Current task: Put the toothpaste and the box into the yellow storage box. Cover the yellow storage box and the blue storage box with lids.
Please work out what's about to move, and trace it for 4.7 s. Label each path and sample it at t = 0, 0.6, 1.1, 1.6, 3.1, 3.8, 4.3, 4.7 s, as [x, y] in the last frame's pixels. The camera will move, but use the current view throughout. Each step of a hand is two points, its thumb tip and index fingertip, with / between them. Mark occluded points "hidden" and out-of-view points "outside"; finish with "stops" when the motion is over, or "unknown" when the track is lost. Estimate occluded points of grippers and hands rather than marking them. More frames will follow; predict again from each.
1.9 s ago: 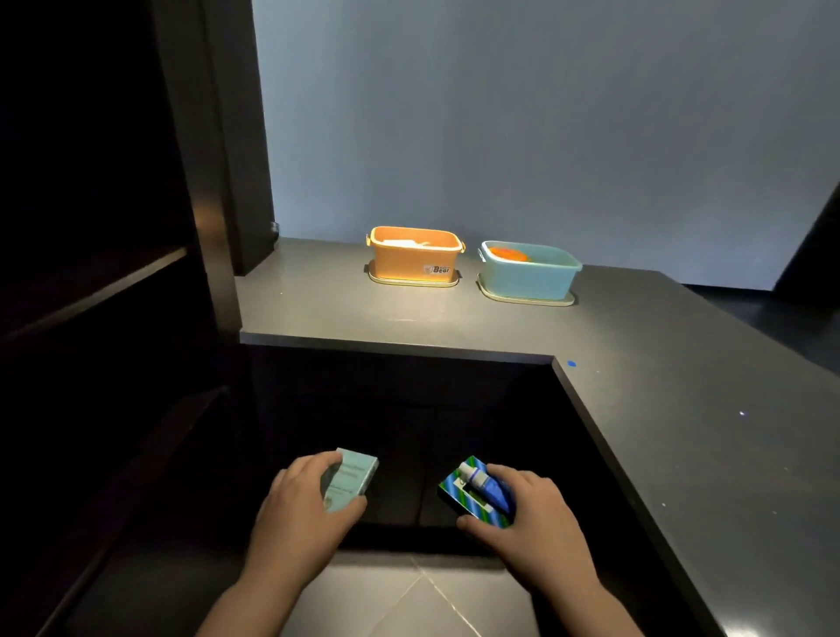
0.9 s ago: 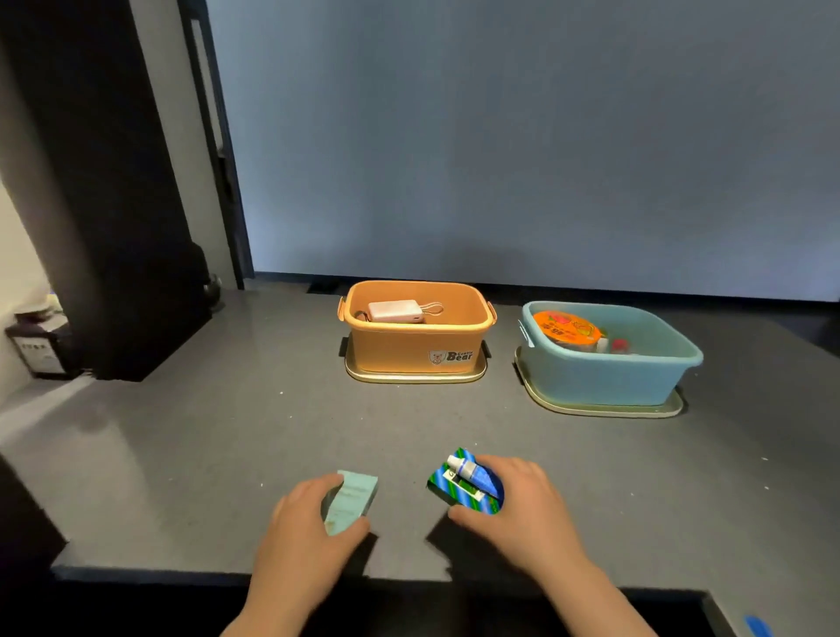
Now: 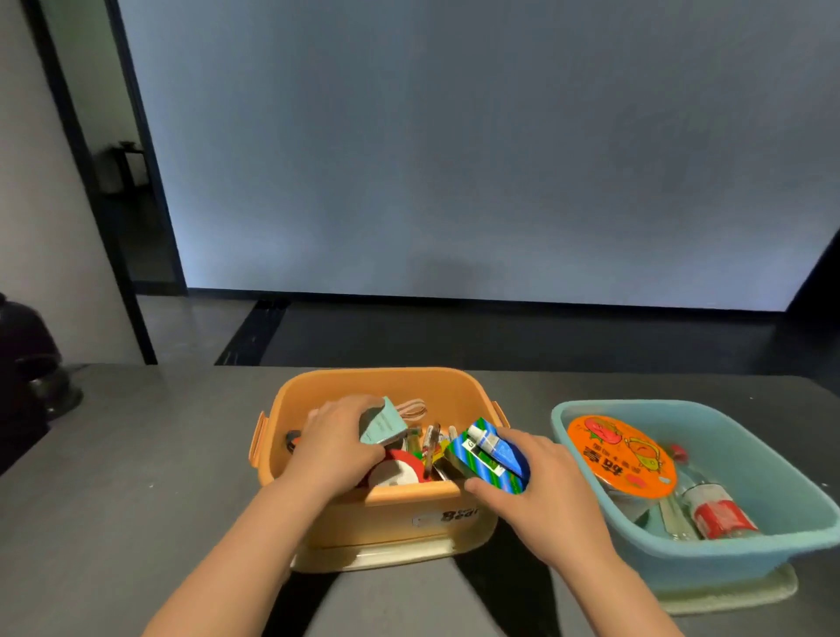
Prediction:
small pale teal box: [383, 423] [397, 457] [243, 632] stops
green striped box with blue toothpaste tube: [488, 458] [432, 427] [442, 444] stops
yellow-orange storage box: [383, 462] [383, 462] [383, 462] [384, 458] outside outside [181, 613] [237, 607]
cream lid with orange handle: [392, 549] [392, 549] [392, 549] [392, 549] [392, 549] [392, 549] [452, 449] [317, 456]
left hand: [382, 443]/[381, 390] [386, 444]/[385, 421] [349, 441]/[355, 427] [292, 463]/[260, 415] unknown
right hand: [462, 481]/[490, 424] [412, 417]/[450, 394] [457, 441]/[462, 410] [483, 463]/[497, 403] [251, 612]/[279, 521] [388, 585]/[402, 546] [449, 444]/[452, 451] [330, 473]/[334, 468]

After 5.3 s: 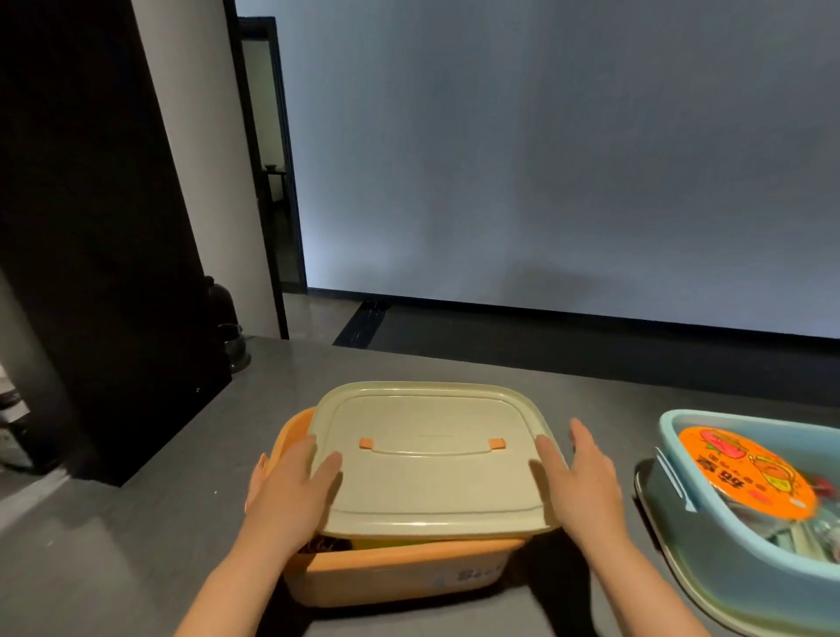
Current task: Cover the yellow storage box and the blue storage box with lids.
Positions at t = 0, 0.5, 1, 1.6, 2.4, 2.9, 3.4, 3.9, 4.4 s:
cream lid with orange handle: [432, 457] [399, 370] [391, 426] [400, 481] [407, 471] [403, 477] [386, 466] stops
left hand: [327, 447]/[318, 431] [212, 351]/[259, 347] [176, 387]/[247, 397] [300, 479]/[278, 446] [470, 448]/[459, 409] [467, 446]/[457, 412] [283, 475]/[244, 455] [280, 480]/[259, 453] [278, 476]/[265, 444]
right hand: [542, 439]/[560, 423] [540, 365]/[531, 357] [533, 409]/[502, 376] [498, 460]/[495, 422] [494, 465]/[496, 467] [494, 461]/[502, 458] [310, 495]/[321, 448] [302, 497]/[313, 447] [298, 496]/[311, 446]

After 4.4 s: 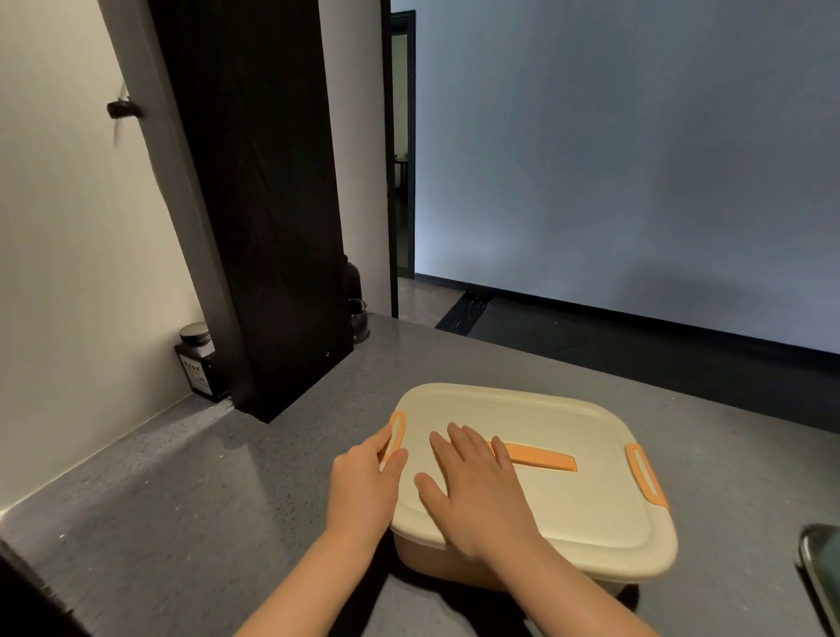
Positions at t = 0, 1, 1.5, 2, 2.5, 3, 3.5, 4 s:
left hand: [401, 446]/[391, 414] [466, 478]/[475, 474] [467, 437]/[474, 426] outside/[792, 569] outside outside [726, 597]/[730, 493] outside/[607, 599]
right hand: [420, 469]/[432, 424] [577, 542]/[572, 500] [589, 541]/[585, 476] outside outside outside outside outside

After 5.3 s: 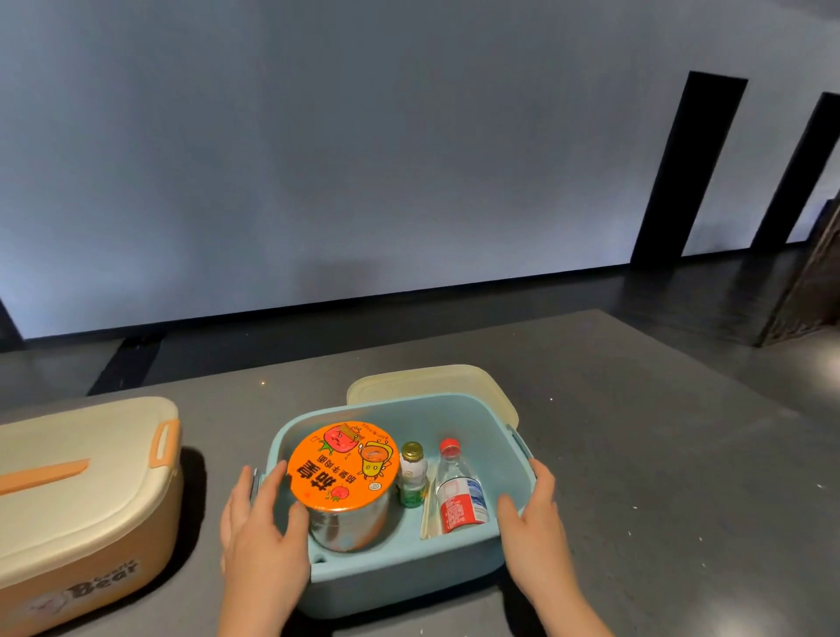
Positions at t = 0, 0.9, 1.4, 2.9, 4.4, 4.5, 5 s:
blue storage box: [396, 502] [411, 553] stops
cream lid with blue handle: [433, 387] [424, 394] [420, 367] [403, 459] [396, 468] [395, 470] [403, 467]
left hand: [297, 500]/[285, 456] [350, 413]/[348, 389] [342, 437]/[342, 410] [279, 477]/[279, 463] [443, 454]/[436, 416] [442, 455]/[435, 417] [372, 456]/[369, 422]
right hand: [503, 497]/[524, 458] [498, 405]/[508, 412] [485, 345]/[482, 358] [490, 431]/[493, 396] [487, 449]/[503, 424] [487, 448]/[499, 426] [400, 470]/[394, 433]

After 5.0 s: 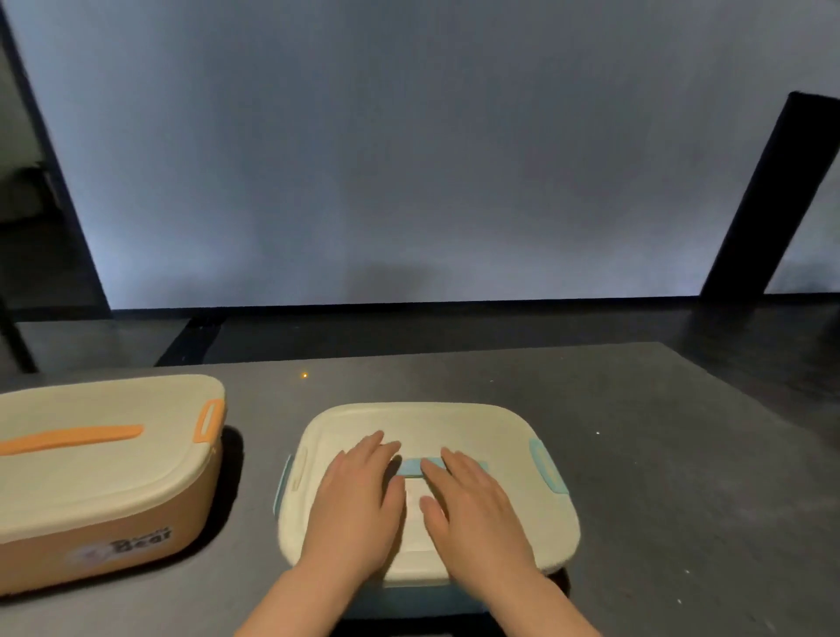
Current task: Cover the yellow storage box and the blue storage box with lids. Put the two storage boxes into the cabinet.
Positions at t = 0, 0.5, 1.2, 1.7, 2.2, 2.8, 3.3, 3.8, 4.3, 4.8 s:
blue storage box: [423, 584] [423, 584] [423, 584] [423, 584] [423, 584] [419, 577] outside outside hidden hidden
cream lid with blue handle: [427, 486] [427, 486] [427, 486] [427, 486] [427, 486] [426, 482] [411, 584] outside hidden hidden
left hand: [398, 466]/[399, 430] [331, 500]/[299, 458] [326, 489]/[291, 443] [330, 488]/[318, 477] [328, 482]/[318, 457] [327, 462]/[306, 430] [317, 503]/[324, 457] outside unknown
right hand: [425, 486]/[424, 446] [370, 496]/[379, 446] [367, 499]/[377, 450] [366, 496]/[376, 448] [367, 498]/[377, 449] [499, 456]/[548, 432] [552, 595]/[605, 583] unknown

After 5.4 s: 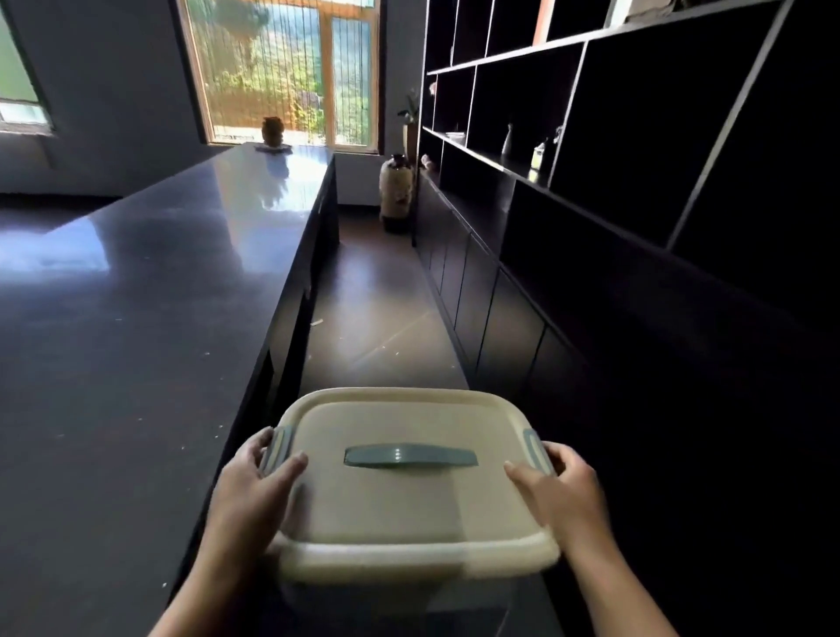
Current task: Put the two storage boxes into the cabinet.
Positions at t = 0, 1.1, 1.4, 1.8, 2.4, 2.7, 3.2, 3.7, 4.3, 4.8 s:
blue storage box: [409, 591] hidden hidden [431, 227] [413, 197] [421, 194] [439, 187] [449, 181] [456, 174] [458, 171]
cream lid with blue handle: [411, 475] [414, 235] [429, 223] [431, 203] [416, 181] [425, 180] [446, 176] [456, 175] [462, 169] [464, 167]
left hand: [304, 460]/[275, 430] [371, 223]/[362, 217] [393, 216]/[385, 212] [399, 202]/[391, 199] [393, 180]/[393, 176] [404, 180]/[404, 177] [431, 176]/[427, 172] [449, 179]/[450, 176] [459, 183]/[467, 178] [468, 186]/[475, 184]
right hand: [505, 465]/[528, 445] [451, 243]/[457, 242] [462, 227]/[468, 227] [458, 204]/[463, 204] [439, 189]/[445, 187] [447, 189]/[455, 189] [468, 185]/[478, 189] [468, 192]/[482, 192] [471, 186]/[481, 190] [460, 197]/[470, 197]

